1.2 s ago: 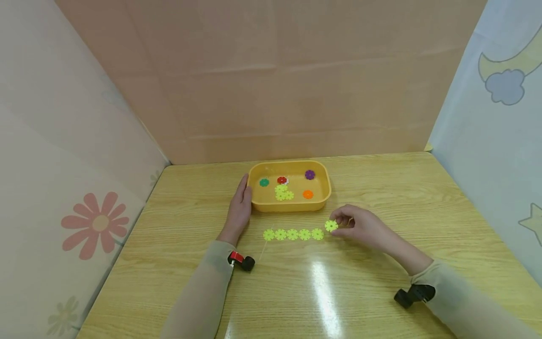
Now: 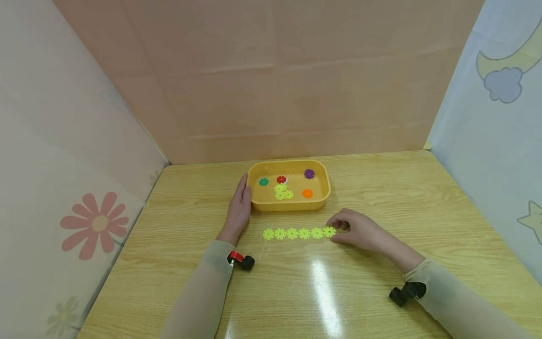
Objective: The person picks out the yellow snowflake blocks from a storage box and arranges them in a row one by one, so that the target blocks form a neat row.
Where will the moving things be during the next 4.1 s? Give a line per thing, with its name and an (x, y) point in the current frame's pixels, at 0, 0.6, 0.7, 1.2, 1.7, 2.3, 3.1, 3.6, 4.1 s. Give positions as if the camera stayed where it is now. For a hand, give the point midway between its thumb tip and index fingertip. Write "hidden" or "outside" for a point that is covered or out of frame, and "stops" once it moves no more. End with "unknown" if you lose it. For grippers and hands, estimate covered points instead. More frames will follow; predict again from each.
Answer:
right hand: (334, 235) (335, 234) (334, 235) (335, 231) (326, 206) (298, 185) (284, 195) stops

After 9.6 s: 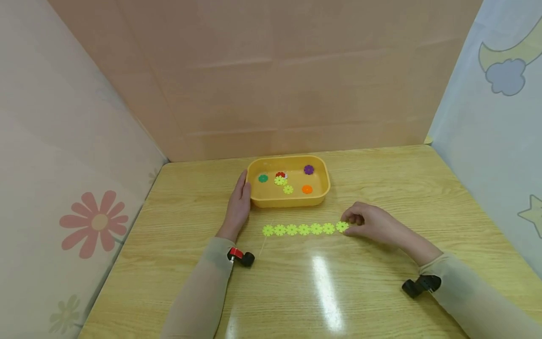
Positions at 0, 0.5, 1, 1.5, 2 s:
right hand: (349, 230) (348, 230) (346, 221) (329, 199) (306, 186)

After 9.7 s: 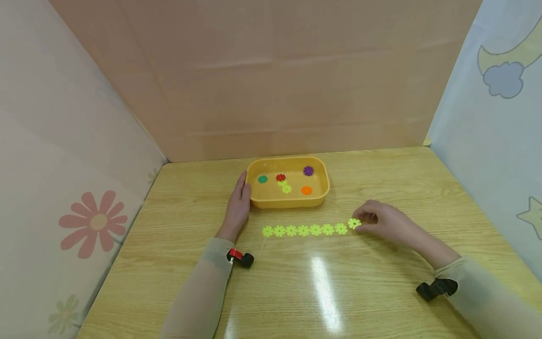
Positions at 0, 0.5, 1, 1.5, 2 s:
right hand: (360, 226) (359, 230) (358, 229) (345, 204) (317, 190)

